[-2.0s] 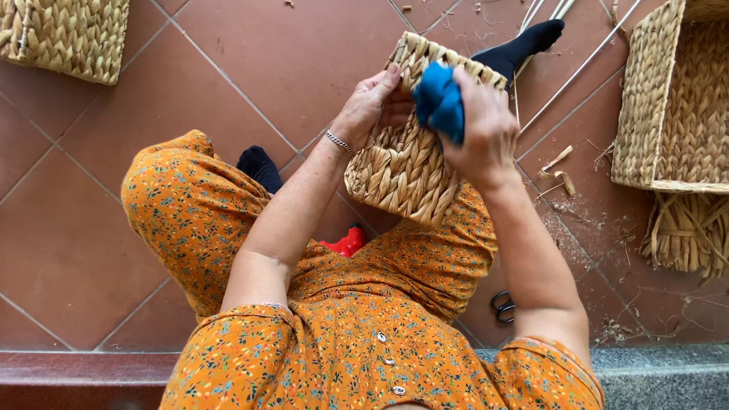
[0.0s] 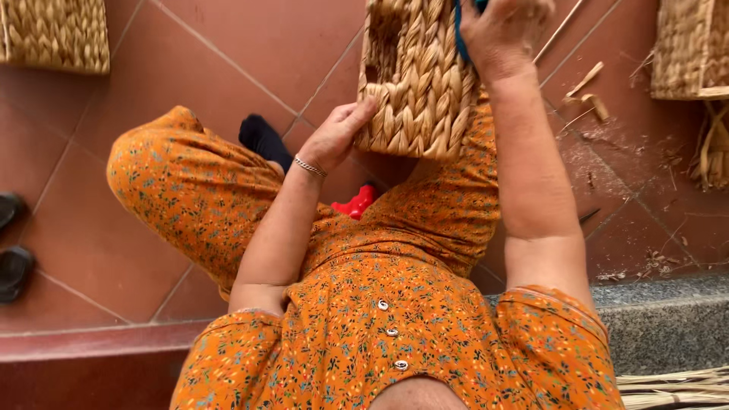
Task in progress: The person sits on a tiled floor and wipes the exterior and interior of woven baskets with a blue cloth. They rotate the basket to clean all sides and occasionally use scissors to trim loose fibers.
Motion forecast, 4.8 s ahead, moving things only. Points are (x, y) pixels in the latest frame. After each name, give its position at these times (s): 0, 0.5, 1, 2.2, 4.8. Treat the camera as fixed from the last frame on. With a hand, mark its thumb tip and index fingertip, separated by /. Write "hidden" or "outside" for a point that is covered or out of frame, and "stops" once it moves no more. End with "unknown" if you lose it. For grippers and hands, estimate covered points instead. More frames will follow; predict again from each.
small woven basket: (419, 74) (418, 71) (399, 74) (423, 67) hidden
blue cloth: (465, 28) (393, 144) hidden (425, 159) (346, 91)
left hand: (369, 93)/(384, 95) (360, 96)/(374, 123) (354, 97)/(376, 121) (349, 115)/(372, 124) unknown
right hand: (456, 8)/outside (397, 171)/(397, 124) unknown

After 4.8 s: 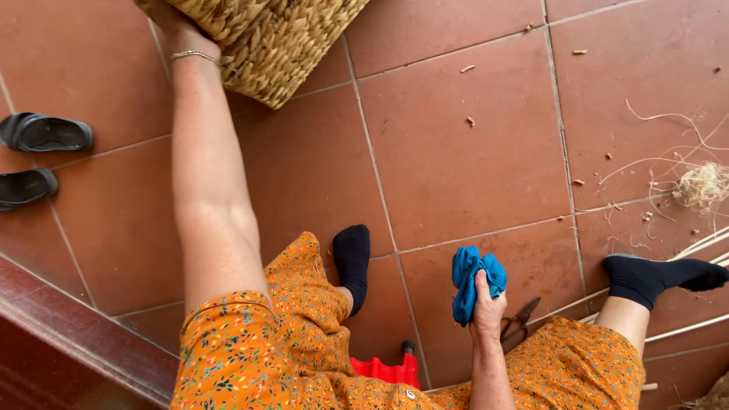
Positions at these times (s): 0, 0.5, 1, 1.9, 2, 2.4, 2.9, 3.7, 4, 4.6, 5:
woven basket with handle cutouts: outside outside outside (707, 342) (714, 339) (705, 331) (680, 307) (668, 244) (638, 251) (652, 220) (603, 234)
blue cloth: (476, 282) (512, 296) outside outside outside outside outside outside outside outside outside
right hand: (482, 271)/(485, 263) (519, 280)/(516, 272) outside outside outside unknown

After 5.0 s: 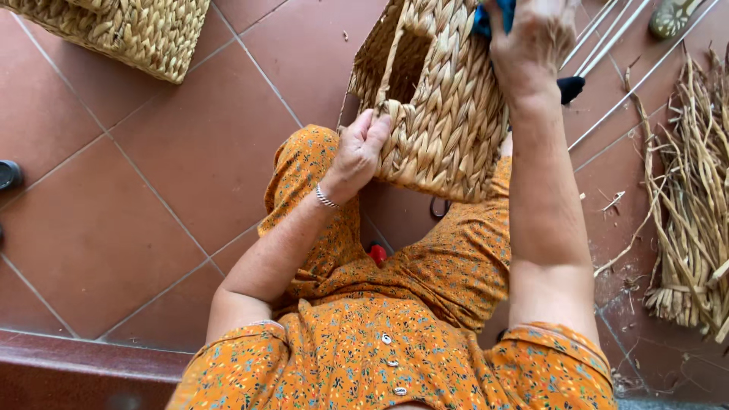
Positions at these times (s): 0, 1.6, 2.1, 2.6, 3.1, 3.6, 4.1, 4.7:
woven basket with handle cutouts: (431, 97) (474, 145) (470, 161) (427, 156) (377, 165) (388, 167) (437, 169) (375, 157)
blue cloth: (492, 17) hidden hidden hidden (401, 153) (389, 169) stops
dark broad-bladed scissors: (439, 208) (439, 208) (439, 208) (439, 208) (439, 208) (438, 204) (417, 213) (499, 215)
left hand: (387, 115)/(390, 121) (399, 128)/(396, 108) (384, 160)/(383, 139) (327, 155)/(324, 131) (284, 145)/(281, 116) (298, 149)/(296, 115) (346, 177)/(353, 144) (359, 207)/(377, 159)

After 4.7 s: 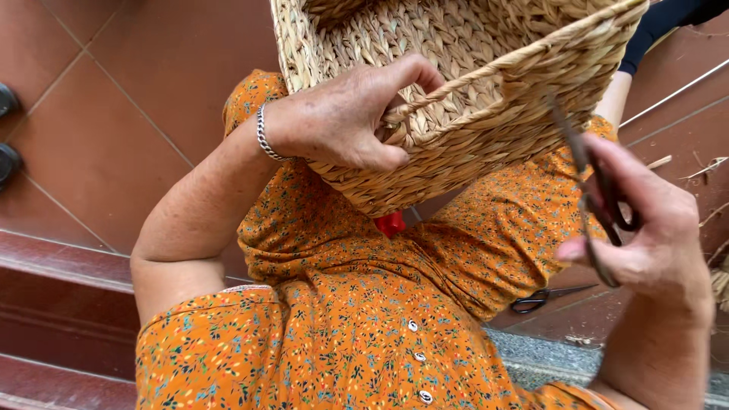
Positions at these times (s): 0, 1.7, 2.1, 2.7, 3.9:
woven basket with handle cutouts: (456, 91) (451, 39) (430, 4) outside outside
blue cloth: (437, 95) (437, 95) (437, 95) (447, 79) (494, 121)
dark broad-bladed scissors: (592, 188) (680, 80) (496, 115) (519, 133) (519, 133)
left hand: (402, 150)/(438, 87) outside unknown
right hand: (558, 251)/(597, 137) (644, 104)/(654, 80) (475, 119)/(496, 114) (455, 69)/(464, 38) (451, 79)/(455, 32)

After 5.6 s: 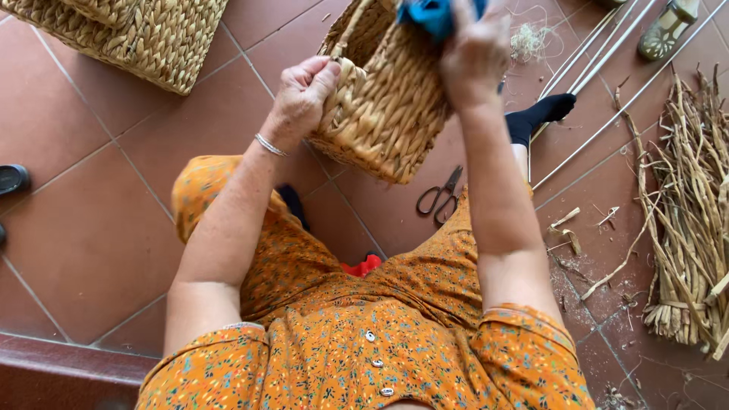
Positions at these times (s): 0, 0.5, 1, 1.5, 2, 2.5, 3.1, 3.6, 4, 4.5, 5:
woven basket with handle cutouts: (387, 91) (389, 78) (361, 111) (360, 84) (320, 137) (310, 132) (342, 109) (344, 103) (342, 110) (341, 96) (331, 114)
blue cloth: (439, 16) (380, 152) (394, 23) (359, 117) (418, 91) (375, 93) (330, 135) (329, 147) (336, 38) (302, 189) (326, 44)
left hand: (339, 69)/(346, 79) (323, 90)/(336, 100) (320, 136)/(331, 134) (300, 148)/(314, 144) (231, 148)/(252, 126) (239, 111)/(261, 131) (284, 164)/(290, 173) (290, 160)/(296, 173) (292, 161)/(299, 179) (273, 156)/(291, 172) (288, 162)/(298, 180)
right hand: (461, 24)/outside (373, 163)/(350, 138) (399, 28)/outside (371, 116)/(344, 95) (412, 65)/(408, 47) (395, 94)/(393, 52) (348, 129)/(321, 112) (322, 175)/(312, 142) (331, 37)/(324, 24) (301, 195)/(289, 183) (318, 49)/(318, 29)

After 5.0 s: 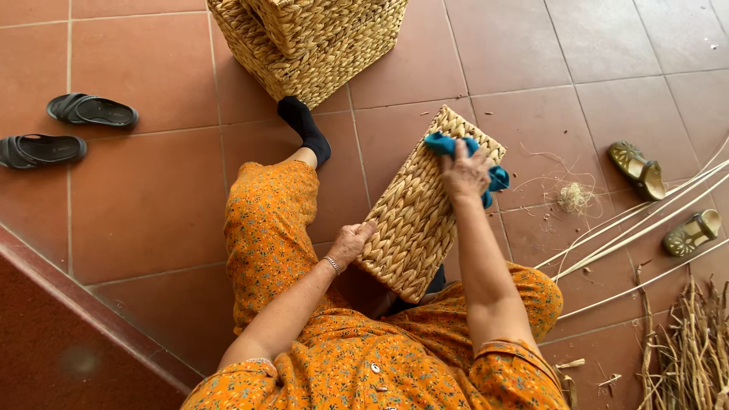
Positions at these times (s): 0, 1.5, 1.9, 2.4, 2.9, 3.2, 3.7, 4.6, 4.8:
woven basket with handle cutouts: (427, 205) (423, 214) (433, 227) (426, 244) (408, 249) (405, 242) (400, 246) (411, 248) (411, 247)
blue cloth: (467, 162) (430, 185) (453, 199) (495, 223) (449, 191) stops
dark broad-bladed scissors: (477, 311) (477, 311) (477, 311) (477, 311) (477, 311) (477, 311) (469, 295) (443, 250) (442, 252)
left hand: (373, 222)/(370, 240) (363, 234)/(372, 242) (374, 229)/(376, 249) (399, 232)/(391, 204) (398, 229)/(390, 205) (387, 229)/(386, 220) (384, 233)/(380, 216) (402, 237)/(399, 223) (401, 238)/(400, 223)
right hand: (447, 157)/(454, 145) (441, 190)/(438, 174) (449, 207)/(457, 189) (494, 188)/(500, 187) unknown

